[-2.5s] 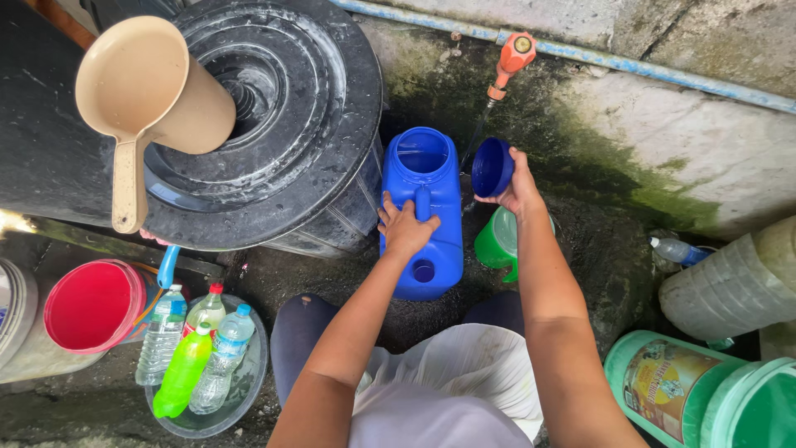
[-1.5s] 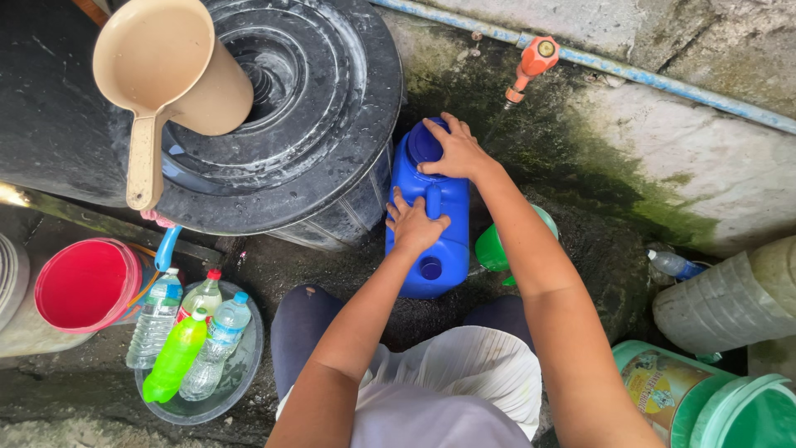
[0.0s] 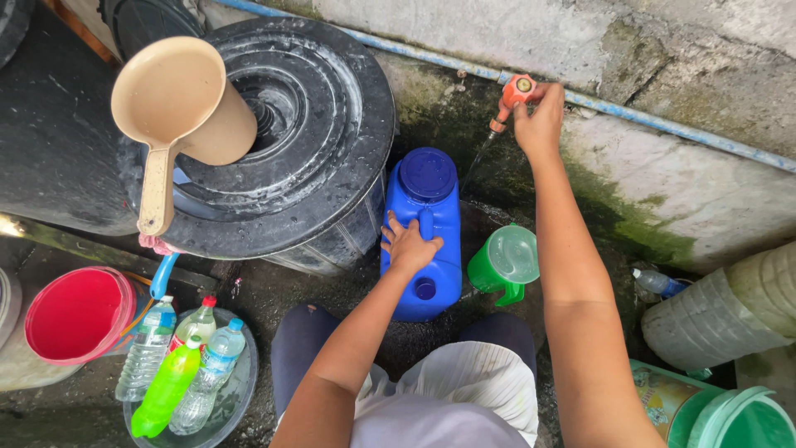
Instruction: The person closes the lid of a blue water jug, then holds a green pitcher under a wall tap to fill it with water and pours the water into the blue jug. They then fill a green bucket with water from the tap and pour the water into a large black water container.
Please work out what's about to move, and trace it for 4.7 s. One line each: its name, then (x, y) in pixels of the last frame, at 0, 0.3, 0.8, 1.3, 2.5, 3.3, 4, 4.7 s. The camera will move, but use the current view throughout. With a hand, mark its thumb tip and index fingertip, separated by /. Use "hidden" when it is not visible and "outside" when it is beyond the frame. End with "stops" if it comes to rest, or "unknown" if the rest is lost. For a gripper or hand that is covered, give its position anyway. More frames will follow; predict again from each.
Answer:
left hand: (441, 241)/(413, 222) (442, 240)/(413, 220) (442, 240)/(415, 220) (444, 241)/(415, 219) (443, 241)/(416, 221) (444, 241)/(414, 219) (442, 221)/(404, 197) (445, 227)/(403, 203)
right hand: (517, 97)/(537, 82) (513, 98)/(529, 68) (493, 104)/(540, 91) (406, 197)/(406, 146) (404, 175)/(410, 149) (398, 187)/(412, 150) (430, 153)/(453, 130) (399, 191)/(415, 148)

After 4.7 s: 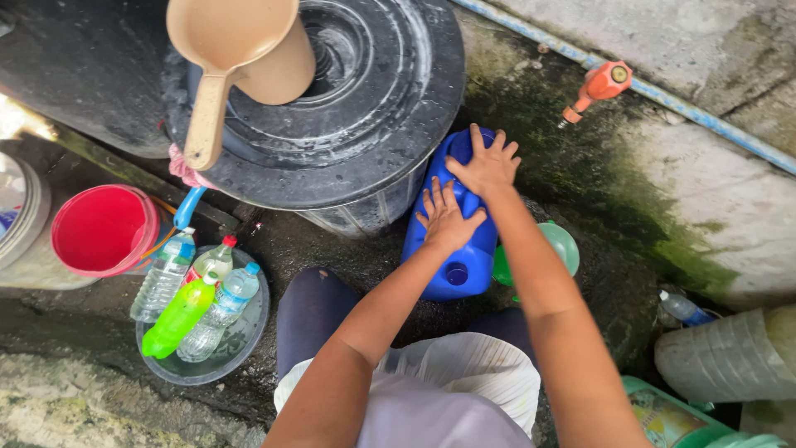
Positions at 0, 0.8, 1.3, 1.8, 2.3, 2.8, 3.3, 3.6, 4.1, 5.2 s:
green pitcher: (529, 260) (529, 260) (529, 260) (529, 260) (527, 262) (525, 251) (562, 212) (546, 172) (534, 102) outside
translucent pitcher lid: (553, 250) (553, 250) (553, 250) (553, 250) (547, 253) (544, 235) (587, 180) (568, 135) (579, 25) outside
left hand: (486, 214)/(446, 179) (475, 220)/(440, 182) (470, 219)/(438, 182) (473, 220)/(446, 184) (471, 221)/(465, 185) (473, 220)/(467, 185) (540, 234)/(535, 230) (561, 185)/(547, 183) (501, 96)/(503, 71) outside
right hand: (445, 166)/(471, 123) (441, 158)/(455, 126) (443, 151)/(461, 124) (511, 190)/(530, 174) (525, 272)/(558, 276) (533, 264)/(562, 260) (578, 235)/(620, 225) (543, 218)/(583, 192) (564, 196)/(575, 187) (477, 151)/(486, 150)

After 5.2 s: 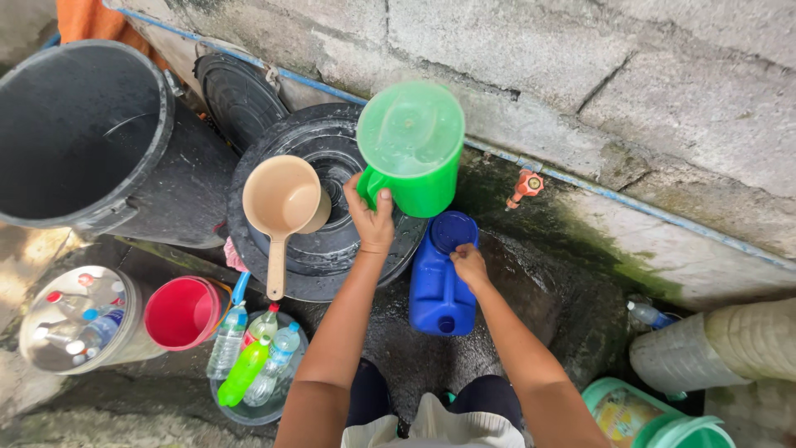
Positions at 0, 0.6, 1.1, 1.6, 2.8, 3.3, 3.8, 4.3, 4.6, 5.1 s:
blue water jug: (444, 277) (444, 277) (445, 280) (439, 282) (553, 328) (558, 330) (562, 329) stops
green pitcher: (412, 156) (391, 152) (391, 152) (391, 152) (391, 152) (391, 152) (391, 152) (391, 152) (394, 150) (414, 156)
translucent pitcher lid: (410, 128) (392, 130) (392, 130) (392, 130) (392, 130) (392, 130) (392, 130) (392, 130) (396, 129) (414, 138)
left hand: (385, 191)/(367, 176) (392, 221)/(340, 217) (468, 234)/(454, 244) (481, 241)/(472, 253) (629, 335)/(621, 329) (585, 289)/(575, 276) (564, 284)/(557, 270) (525, 231)/(525, 199) (422, 182)/(392, 141) (412, 171)/(385, 171)
right hand: (446, 246)/(454, 241) (465, 257)/(475, 255) (457, 241)/(473, 245) (448, 240)/(462, 243) (601, 299)/(624, 310) (585, 309)/(611, 311) (606, 318)/(641, 301) (551, 237)/(567, 207) (451, 219)/(461, 190) (375, 161)/(376, 175)

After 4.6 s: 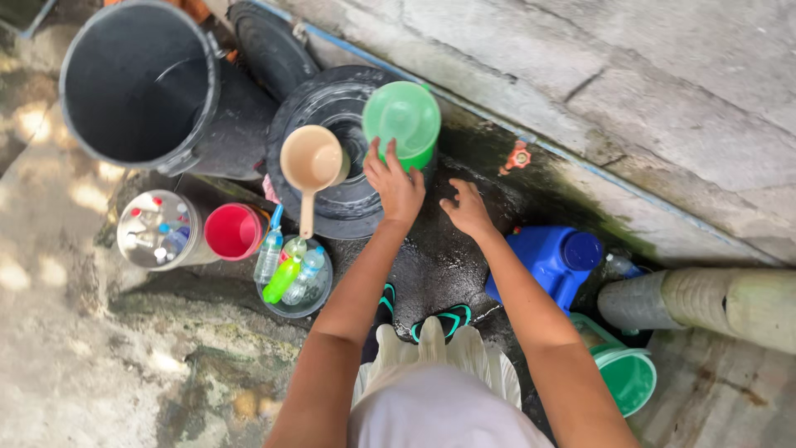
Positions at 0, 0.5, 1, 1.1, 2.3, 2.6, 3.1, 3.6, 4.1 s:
green pitcher: (400, 129) (415, 136) (433, 170) (439, 178) (509, 241) (496, 248) (484, 244) (483, 231) (491, 224)
translucent pitcher lid: (400, 118) (414, 127) (424, 164) (430, 170) (462, 198) (450, 223) (419, 193) (398, 179) (399, 178)
left hand: (414, 169)/(392, 140) (407, 162)/(390, 152) (417, 191)/(445, 155) (414, 203)/(451, 161) (458, 222)/(454, 175) (454, 242)/(448, 198) (429, 209)/(425, 169) (418, 187)/(409, 148) (512, 166)/(539, 150)
right hand: (436, 197)/(448, 173) (378, 156)/(380, 161) (431, 207)/(446, 188) (443, 211)/(459, 193) (512, 262)/(531, 249) (496, 266)/(511, 254) (485, 264)/(500, 255) (483, 250)/(499, 245) (489, 239)/(501, 232)

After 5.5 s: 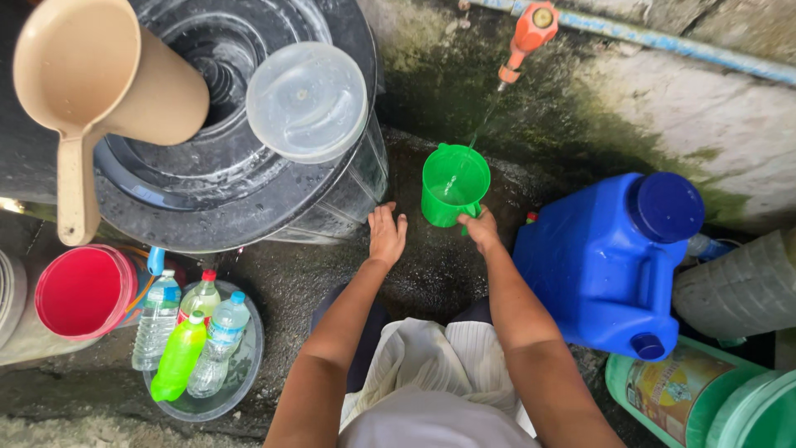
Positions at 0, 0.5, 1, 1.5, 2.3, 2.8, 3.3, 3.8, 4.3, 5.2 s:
translucent pitcher lid: (307, 101) (307, 101) (307, 101) (307, 101) (307, 101) (334, 96) (441, 183) (442, 218) (443, 220) (498, 202)
left hand: (406, 207)/(396, 193) (389, 226)/(379, 207) (406, 229)/(397, 203) (416, 225)/(404, 197) (404, 221)/(399, 209) (396, 223)/(390, 212) (407, 216)/(401, 205) (435, 227)/(419, 199) (441, 233)/(427, 198) (415, 217)/(418, 205)
right hand: (449, 205)/(463, 192) (445, 207)/(455, 197) (431, 221)/(471, 201) (437, 225)/(464, 194) (356, 138)/(374, 72) (363, 87)/(375, 62) (467, 180)/(465, 163) (456, 232)/(468, 177) (456, 243)/(442, 204) (490, 202)/(522, 189)

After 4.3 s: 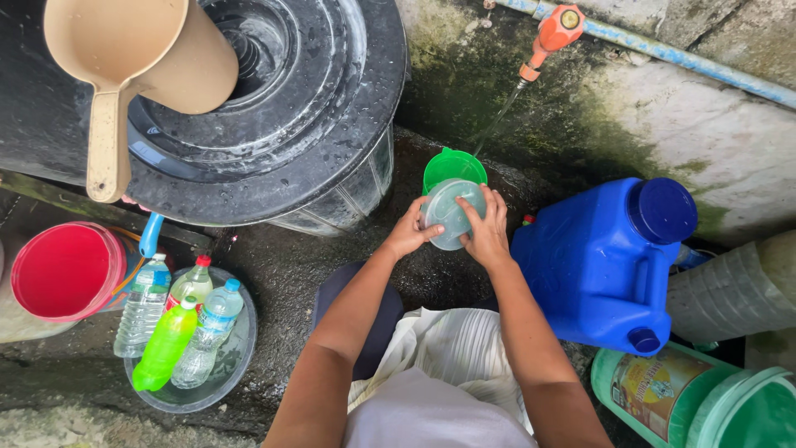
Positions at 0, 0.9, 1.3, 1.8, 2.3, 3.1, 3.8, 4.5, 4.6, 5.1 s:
translucent pitcher lid: (453, 213) (508, 197) (516, 195) (514, 190) (517, 190) (508, 195) (505, 192) (512, 190) (515, 190) (507, 193)
left hand: (450, 226)/(436, 191) (424, 209)/(428, 198) (426, 207)/(426, 202) (421, 212)/(425, 202) (423, 211)/(426, 202) (422, 215)/(423, 201) (420, 214)/(422, 201) (420, 213)/(425, 201) (421, 211)/(426, 201) (427, 208)/(427, 203)
right hand: (463, 237)/(454, 196) (500, 197)/(530, 187) (511, 189)/(529, 187) (521, 181)/(515, 189) (527, 184)/(518, 189) (517, 185)/(509, 195) (513, 184)/(506, 191) (521, 181)/(513, 188) (522, 182)/(515, 189) (494, 196)/(531, 185)

